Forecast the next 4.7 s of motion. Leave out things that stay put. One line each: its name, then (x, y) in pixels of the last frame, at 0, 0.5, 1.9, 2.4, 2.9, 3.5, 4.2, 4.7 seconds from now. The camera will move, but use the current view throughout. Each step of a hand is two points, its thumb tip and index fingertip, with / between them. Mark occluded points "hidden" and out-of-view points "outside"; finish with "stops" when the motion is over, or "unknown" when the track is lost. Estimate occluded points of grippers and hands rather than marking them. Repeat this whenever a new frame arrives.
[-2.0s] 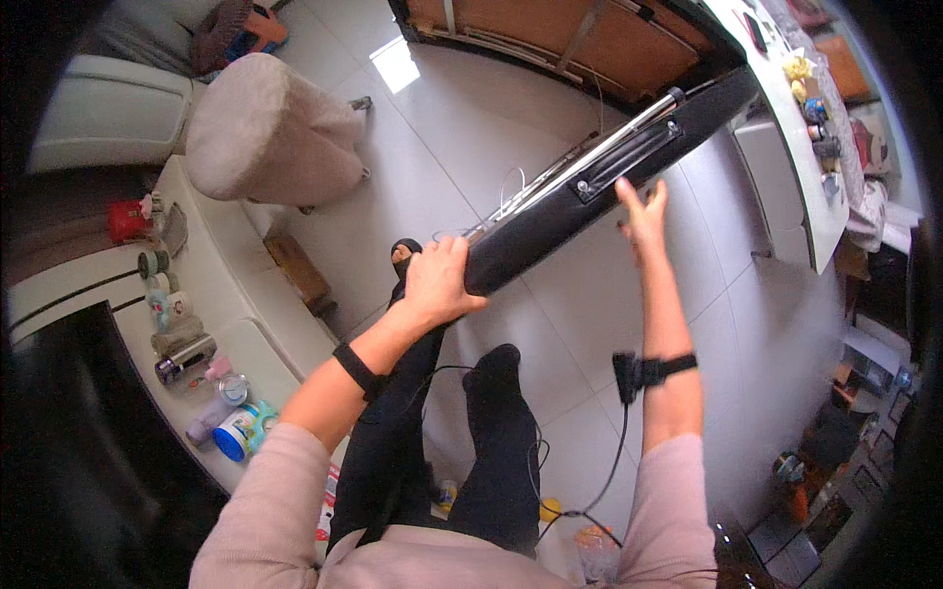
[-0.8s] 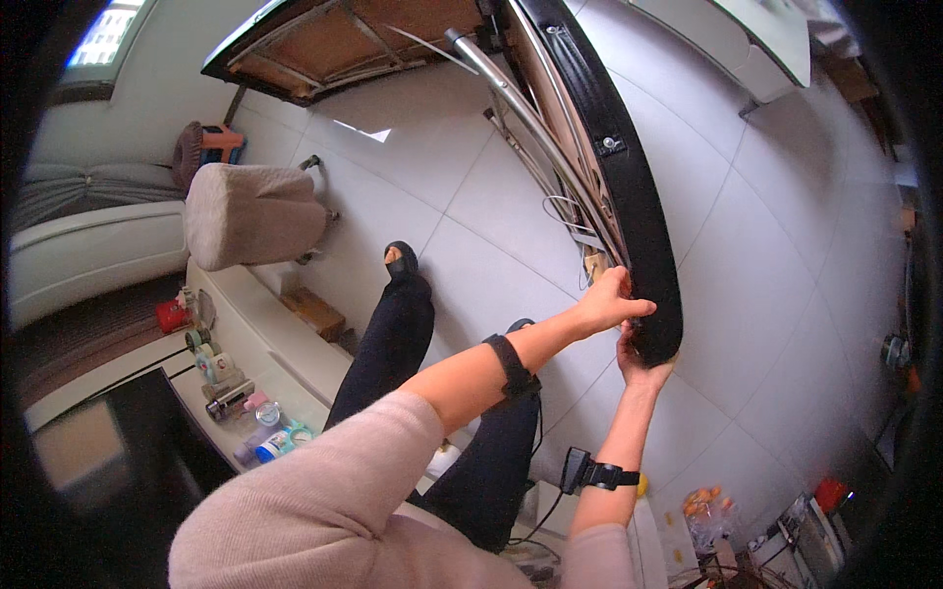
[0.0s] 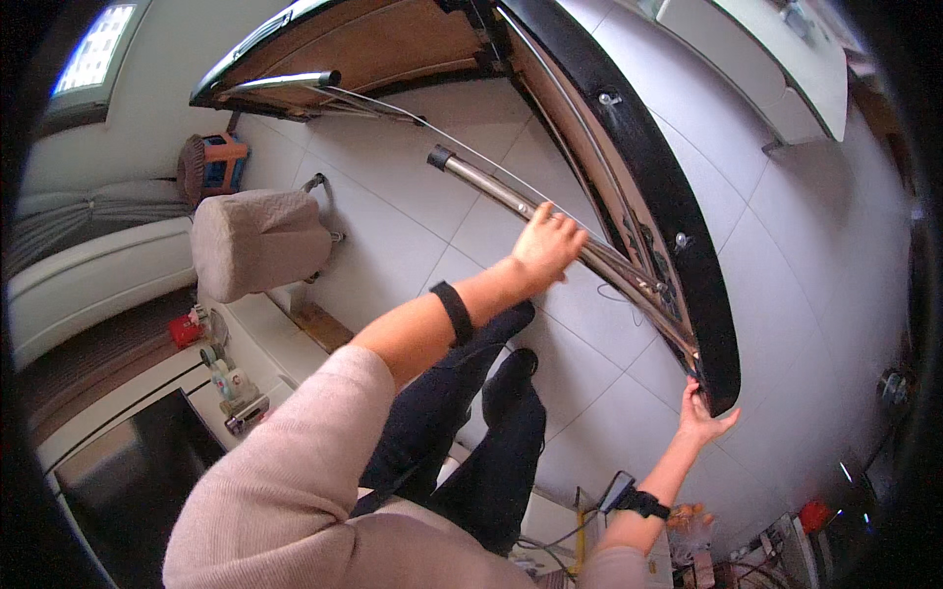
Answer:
black folding massage table: (523, 62) (517, 72) (518, 63) (548, 111) (533, 94) (480, 63) (477, 65) (459, 27)
left hand: (559, 276)/(582, 233) (549, 323)/(554, 305) (398, 199)/(397, 203) (448, 166)/(448, 155) (388, 152)/(396, 153) (303, 115)/(309, 116) (296, 148)/(300, 153) (300, 187)/(290, 186)
right hand: (741, 403)/(715, 380) (747, 384)/(733, 373) (536, 327)/(551, 349) (519, 340)/(535, 347) (519, 334)/(533, 347) (542, 395)/(572, 410) (588, 445)/(619, 449) (581, 350)/(617, 350)

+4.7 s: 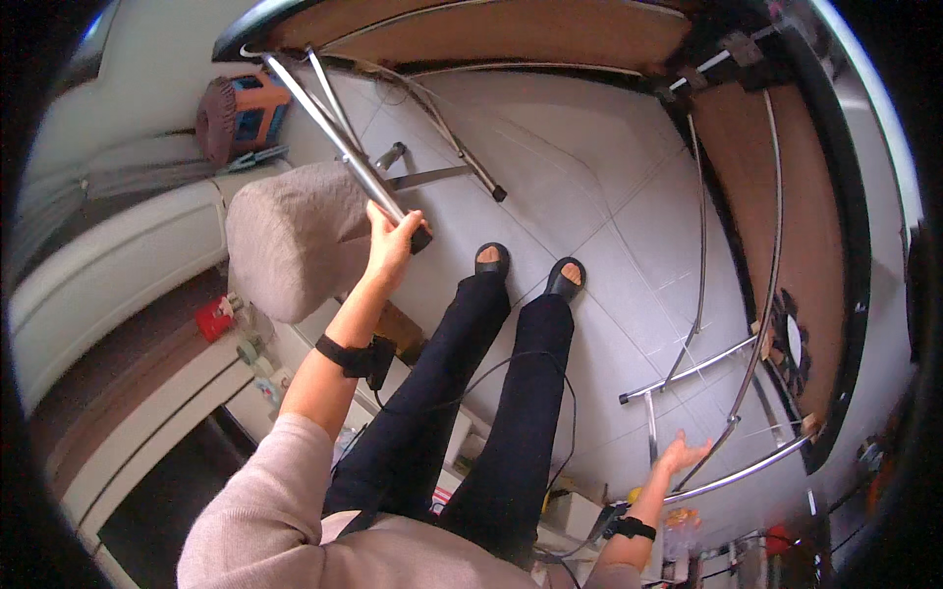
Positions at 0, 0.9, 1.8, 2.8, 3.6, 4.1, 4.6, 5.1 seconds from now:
black folding massage table: (722, 66) (618, 72) (679, 77) (675, 47) (573, 3) outside outside (743, 63)
round rolling stool with beige cover: (295, 239) (307, 237) (423, 339) (512, 400) stops
left hand: (418, 209)/(395, 199) (293, 296)/(316, 286) (407, 418)/(425, 405) (348, 301)/(340, 303) (278, 290)/(300, 279) (244, 280)/(277, 285) (254, 277)/(275, 282) (458, 60)/(444, 32)
right hand: (683, 432)/(711, 439) (440, 212)/(446, 173) (448, 185)/(457, 165) (373, 284)/(380, 256) outside outside outside (773, 355)/(791, 360)

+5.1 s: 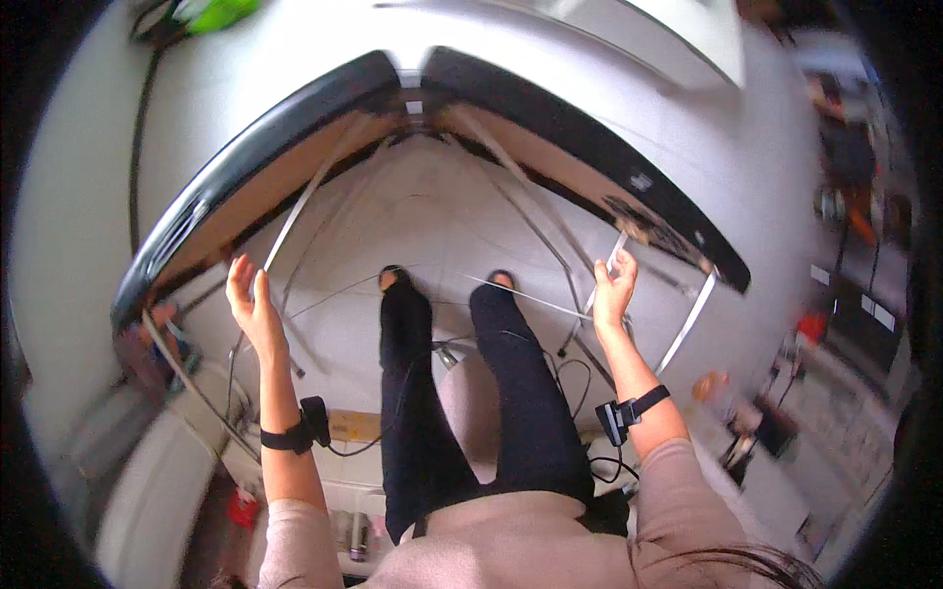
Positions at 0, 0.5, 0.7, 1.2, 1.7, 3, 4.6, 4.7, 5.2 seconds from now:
black folding massage table: (420, 106) (450, 92) (455, 101) (500, 113) (469, 111) (432, 109) (396, 87) (411, 90) (452, 98)
left hand: (263, 276)/(245, 260) (639, 229)/(676, 188) (653, 221)/(685, 198) (675, 174)/(689, 156) (687, 155)/(695, 126) (142, 267)/(150, 262) (120, 180)/(112, 221) (125, 169)/(113, 220) (116, 184)/(113, 217)
right hand: (599, 262)/(621, 251) (636, 369)/(644, 375) (633, 371)/(639, 377) (677, 334)/(682, 340) (698, 301)/(703, 305) (521, 44)/(531, 52) (647, 114)/(658, 136) (669, 129)/(667, 146) (649, 110)/(651, 124)

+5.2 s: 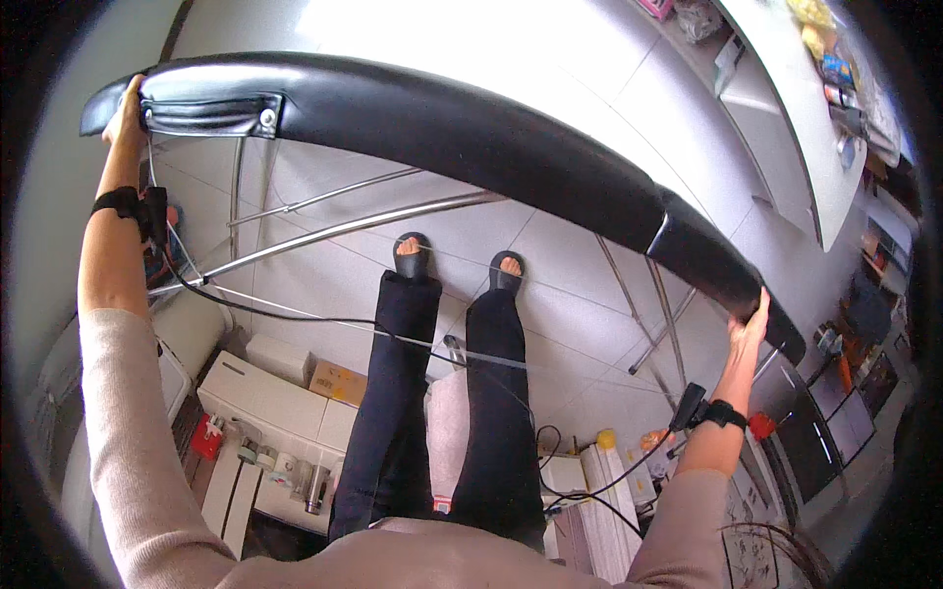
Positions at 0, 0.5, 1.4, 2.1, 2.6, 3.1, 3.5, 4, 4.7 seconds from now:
black folding massage table: (656, 221) (657, 234) (605, 201) (704, 287) stops
left hand: (138, 77)/(126, 114) (142, 80)/(117, 134) (150, 172)/(151, 157) (790, 470)/(798, 427) (773, 506)/(779, 486) (763, 497)/(765, 483) (800, 450)/(799, 436) (814, 421)/(810, 409) (817, 410)/(808, 400)
right hand: (764, 285)/(754, 287) (762, 288)/(752, 294) (735, 272)/(727, 304) (706, 485)/(702, 477) (682, 521)/(681, 515) (697, 509)/(696, 503) (752, 489)/(752, 484) (842, 399)/(840, 393) unknown

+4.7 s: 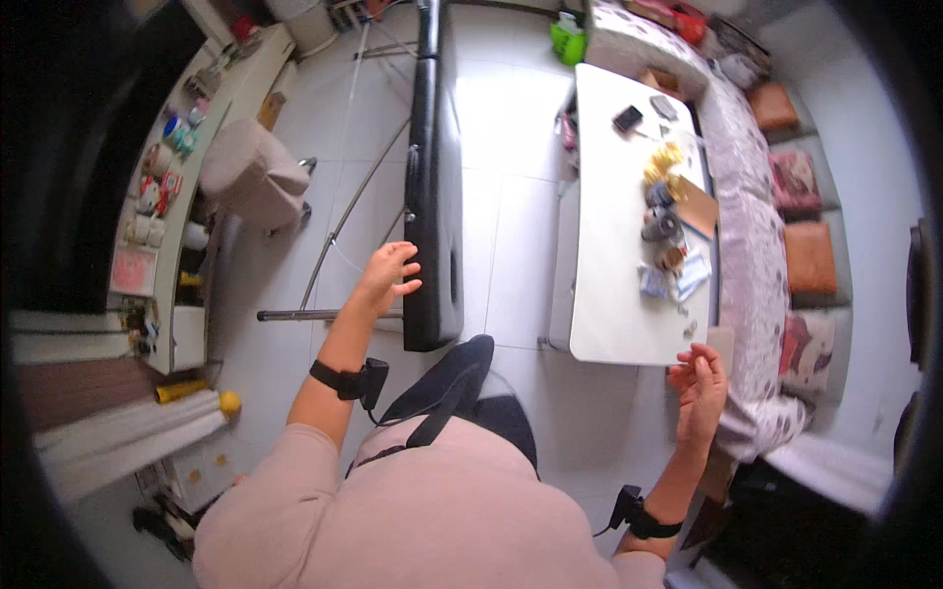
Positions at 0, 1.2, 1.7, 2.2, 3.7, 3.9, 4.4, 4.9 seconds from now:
black folding massage table: (433, 81) (433, 81) (433, 81) (434, 78) (426, 79) (421, 74) (396, 73) (403, 84)
left hand: (411, 246)/(411, 247) (388, 193)/(381, 214) (451, 118)/(412, 127) (451, 112)/(423, 130) (441, 105)/(420, 123) (442, 108)/(418, 126) (391, 293)/(367, 326) (387, 354)/(389, 366)
right hand: (702, 356)/(695, 345) (497, 17)/outside (461, 15)/(432, 3) (430, 24)/(437, 21) (433, 19)/(439, 17) (429, 32)/(422, 29) (432, 160)/(397, 156) (430, 212)/(395, 206)

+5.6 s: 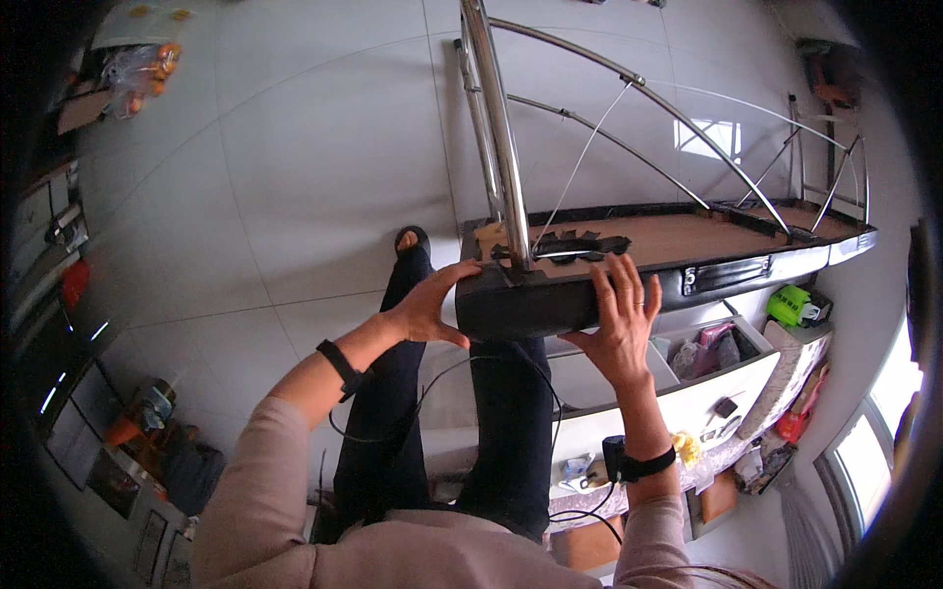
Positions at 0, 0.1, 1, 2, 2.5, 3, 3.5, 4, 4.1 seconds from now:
black folding massage table: (781, 243) (771, 242) (647, 228) (754, 266) (820, 295) (812, 287) (785, 274) (806, 234) (813, 229)
left hand: (471, 347)/(478, 270) (465, 300)/(467, 240) (517, 316)/(534, 259) (548, 381)/(562, 340) (596, 414)/(616, 371) (605, 414)/(633, 371) (599, 379)/(631, 327) (535, 315)/(543, 225) (530, 302)/(533, 211)
right hand: (571, 334)/(597, 269) (568, 328)/(619, 278) (537, 275)/(521, 261) (555, 295)/(544, 267) (583, 301)/(571, 267) (584, 289)/(559, 245) (578, 273)/(531, 237) (571, 276)/(530, 238) (581, 280)/(533, 255)

